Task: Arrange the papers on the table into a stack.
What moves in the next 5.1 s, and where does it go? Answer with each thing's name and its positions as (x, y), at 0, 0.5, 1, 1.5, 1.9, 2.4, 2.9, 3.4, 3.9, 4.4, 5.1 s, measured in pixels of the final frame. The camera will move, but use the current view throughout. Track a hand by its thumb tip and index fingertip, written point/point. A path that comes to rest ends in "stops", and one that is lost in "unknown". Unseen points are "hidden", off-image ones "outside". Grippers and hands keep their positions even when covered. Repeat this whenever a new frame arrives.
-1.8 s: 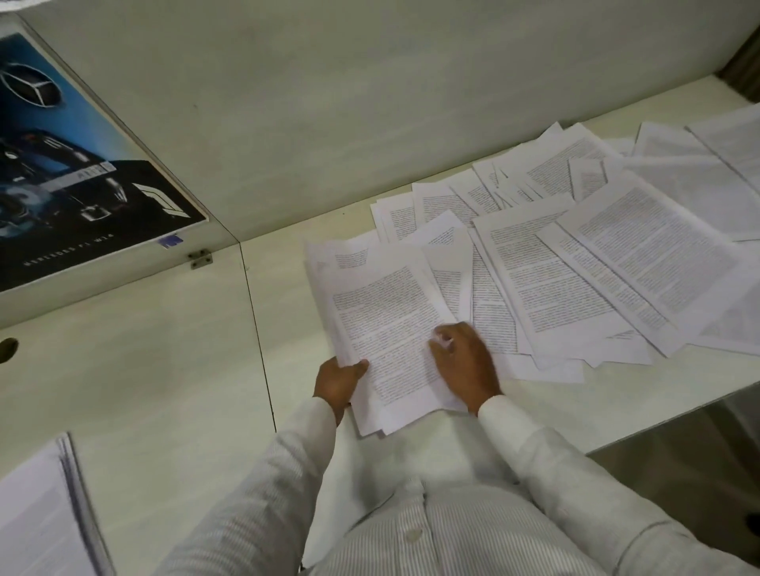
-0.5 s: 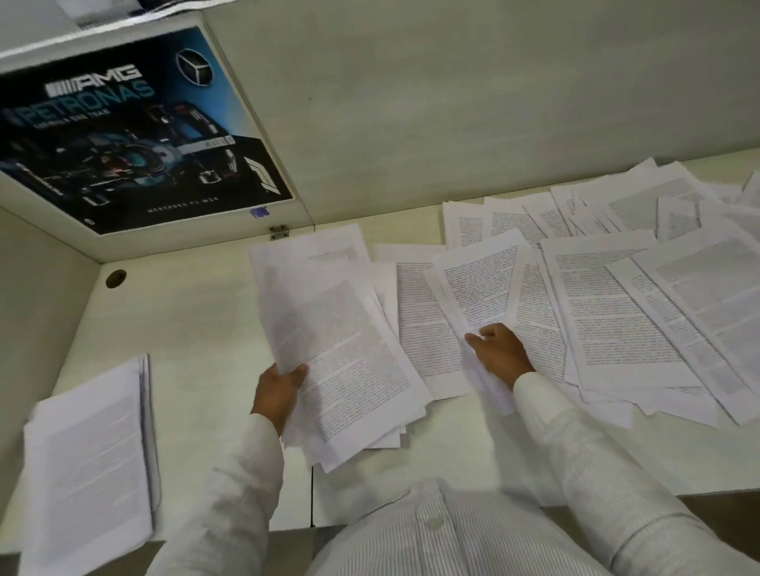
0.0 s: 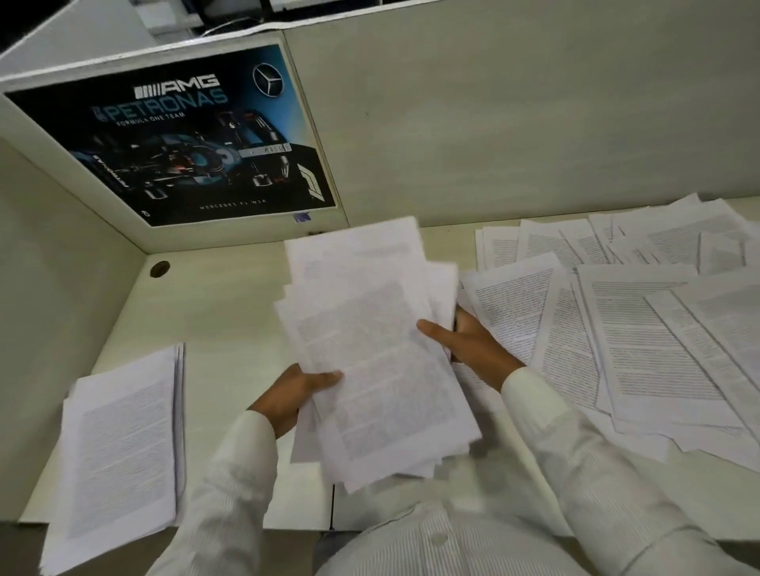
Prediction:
bundle of printed sheets: (378, 362) (372, 394) (331, 299) (321, 237) (316, 230) (323, 320) (315, 390) (244, 419) (153, 430) stops
left hand: (344, 371)/(343, 364) (328, 356)/(338, 355) (260, 306)/(261, 302) (229, 271)/(222, 249) (226, 280)/(233, 270) (237, 342)/(240, 332) (223, 421)/(241, 412) (136, 465)/(141, 455) (35, 522)/(37, 511) (11, 514)/(16, 506) (259, 414)/(264, 405)
right hand: (417, 319)/(423, 308) (374, 335)/(375, 326) (336, 297)/(341, 310) (376, 291)/(369, 288) (371, 296)/(348, 295) (347, 342)/(345, 336) (300, 382)/(294, 382) (238, 438)/(236, 436) (131, 473)/(137, 468) (163, 478)/(182, 464) (371, 449)/(369, 449)

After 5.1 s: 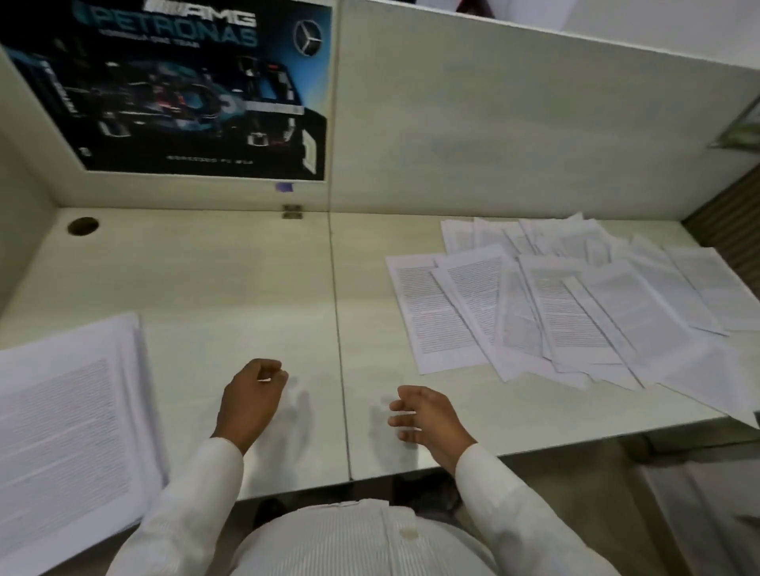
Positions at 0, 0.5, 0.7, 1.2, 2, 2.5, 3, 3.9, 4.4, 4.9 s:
bundle of printed sheets: (505, 315) (505, 315) (505, 315) (487, 313) (486, 311) (490, 332) (497, 336) stops
left hand: (281, 371)/(280, 364) (424, 357)/(409, 352) (440, 344)/(411, 342) (445, 339)/(437, 342) (467, 312)/(464, 334) (483, 342)/(473, 339) (492, 351)/(480, 345) (492, 354)/(479, 348) (490, 356)/(474, 350) (475, 343)/(469, 357)
right hand: (400, 394)/(394, 395) (494, 357)/(510, 338) (493, 361)/(511, 336) (494, 384)/(509, 360) (503, 348)/(496, 351) (545, 348)/(563, 338) (563, 333)/(570, 332) (545, 342)/(560, 333) (562, 336)/(560, 329) (512, 368)/(505, 366)

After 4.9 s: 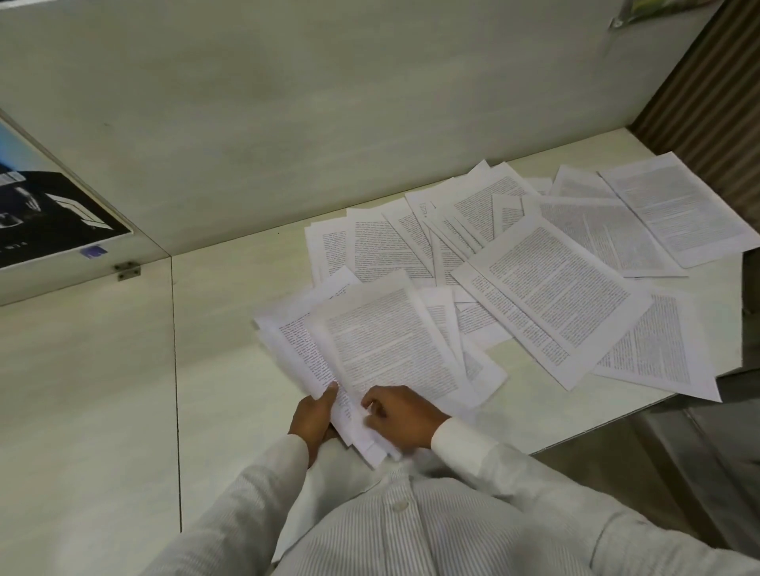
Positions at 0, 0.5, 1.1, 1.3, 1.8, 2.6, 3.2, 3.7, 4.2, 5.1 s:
bundle of printed sheets: (380, 353) (382, 372) (357, 381) (350, 387) (340, 393) (268, 415) (77, 313) (58, 287) (151, 348) (193, 439)
left hand: (336, 384)/(339, 396) (341, 385)/(346, 396) (291, 361)/(321, 377) (323, 386)/(322, 395) (311, 413)/(307, 403) (219, 403)/(224, 385) outside outside (96, 384)/(90, 369) (99, 467)/(142, 445)
right hand: (366, 414)/(368, 408) (448, 342)/(466, 337) (401, 369)/(421, 341) (394, 383)/(421, 351) (395, 368)/(413, 356) (282, 368)/(291, 351) (226, 372)/(283, 354) (216, 320)/(215, 307) (273, 331)/(294, 297) (224, 387)/(221, 379)

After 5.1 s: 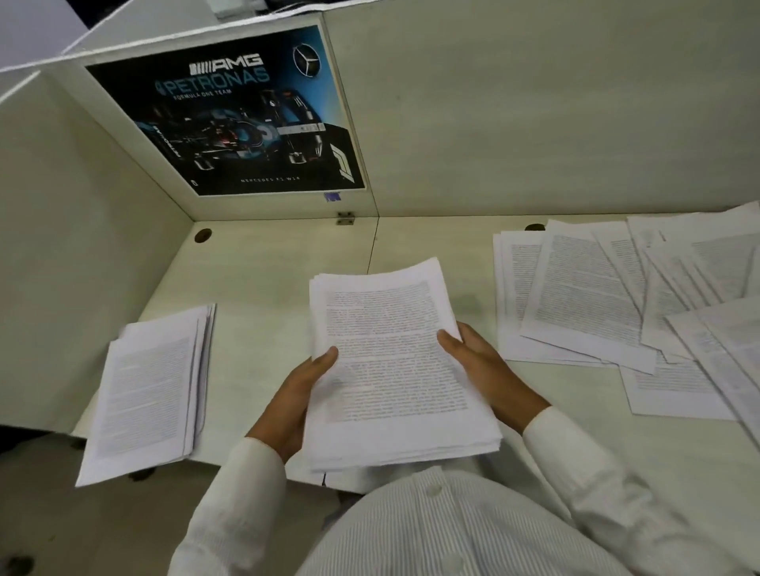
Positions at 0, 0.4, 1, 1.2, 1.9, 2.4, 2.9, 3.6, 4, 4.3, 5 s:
bundle of printed sheets: (392, 362) (362, 340) (306, 375) (278, 344) (250, 356) (223, 346) (176, 338) (162, 383) (162, 383) (162, 383) hidden
left hand: (337, 349)/(358, 349) (300, 356)/(317, 345) (222, 322)/(238, 317) (171, 308)/(181, 300) (175, 364)/(176, 352) (172, 401)/(214, 428) (94, 385)/(100, 379) (101, 397)/(107, 394) (247, 352)/(251, 348) (338, 331)/(342, 326) (492, 336)/(474, 323)
right hand: (435, 331)/(426, 324) (366, 355)/(371, 337) (268, 321)/(278, 312) (281, 326)/(286, 330) (225, 352)/(230, 350) (171, 341)/(172, 339) (175, 383)/(174, 381) (199, 395)/(202, 402) (329, 375)/(329, 378) (433, 374)/(430, 375) (610, 342)/(621, 340)

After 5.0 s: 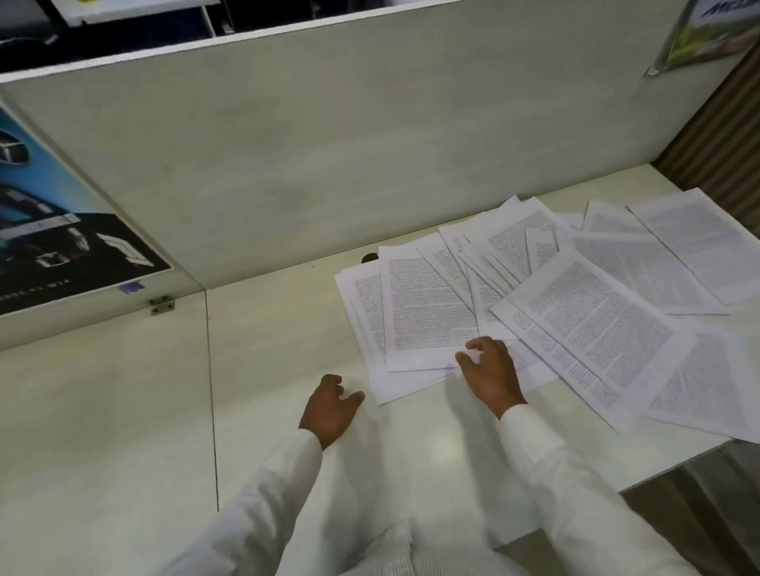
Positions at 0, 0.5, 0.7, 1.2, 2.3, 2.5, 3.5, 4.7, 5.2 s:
bundle of printed sheets: (522, 327) (446, 300) (445, 297) (452, 306) (471, 332) (475, 334) (433, 375) (339, 416) (308, 503)
left hand: (362, 392)/(342, 381) (393, 333)/(378, 337) (392, 334)/(382, 332) (391, 327)/(391, 339) (416, 359)/(396, 359) (415, 364)/(396, 362) (379, 425)/(366, 421) (302, 444)/(295, 441) (239, 460)/(275, 454)
right hand: (459, 355)/(466, 349) (459, 306)/(491, 280) (476, 306)/(486, 289) (440, 337)/(434, 335) (490, 401)/(503, 371) (492, 414)/(495, 391) (423, 390)/(424, 374) (439, 375)/(448, 366) (386, 408)/(376, 385)

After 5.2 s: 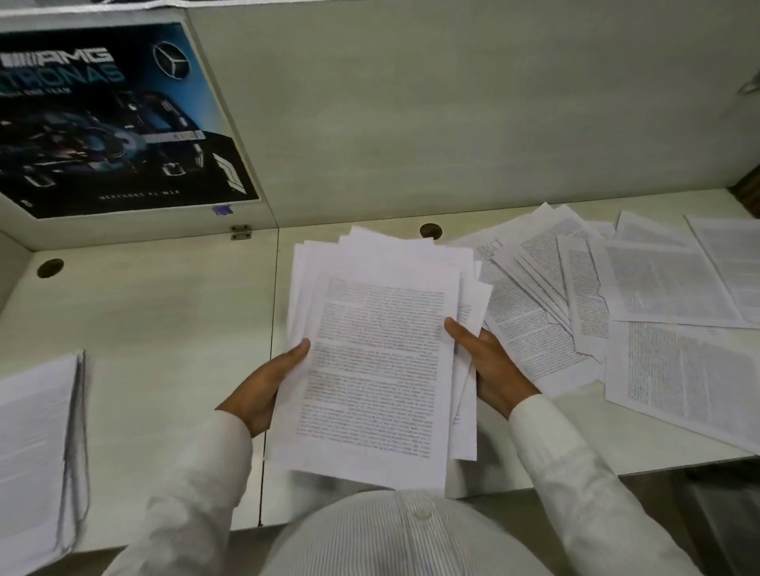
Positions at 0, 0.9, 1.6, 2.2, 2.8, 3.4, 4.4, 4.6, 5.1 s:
bundle of printed sheets: (380, 362) (287, 396) (196, 192) (304, 224) (354, 388) (384, 401) (320, 412) (260, 410) (138, 411)
left hand: (311, 343)/(337, 351) (257, 357)/(271, 350) (129, 252)/(146, 244) (278, 249)/(262, 236) (293, 336)/(302, 330) (328, 446)/(331, 413) (278, 417)/(281, 403) (210, 420)/(215, 403) (47, 425)/(75, 405)
right hand: (442, 326)/(430, 316) (303, 354)/(312, 328) (366, 292)/(355, 287) (388, 264)/(379, 256) (405, 370)/(394, 351) (434, 413)/(413, 390) (365, 381)/(365, 373) (327, 376)/(335, 380) (224, 365)/(213, 370)

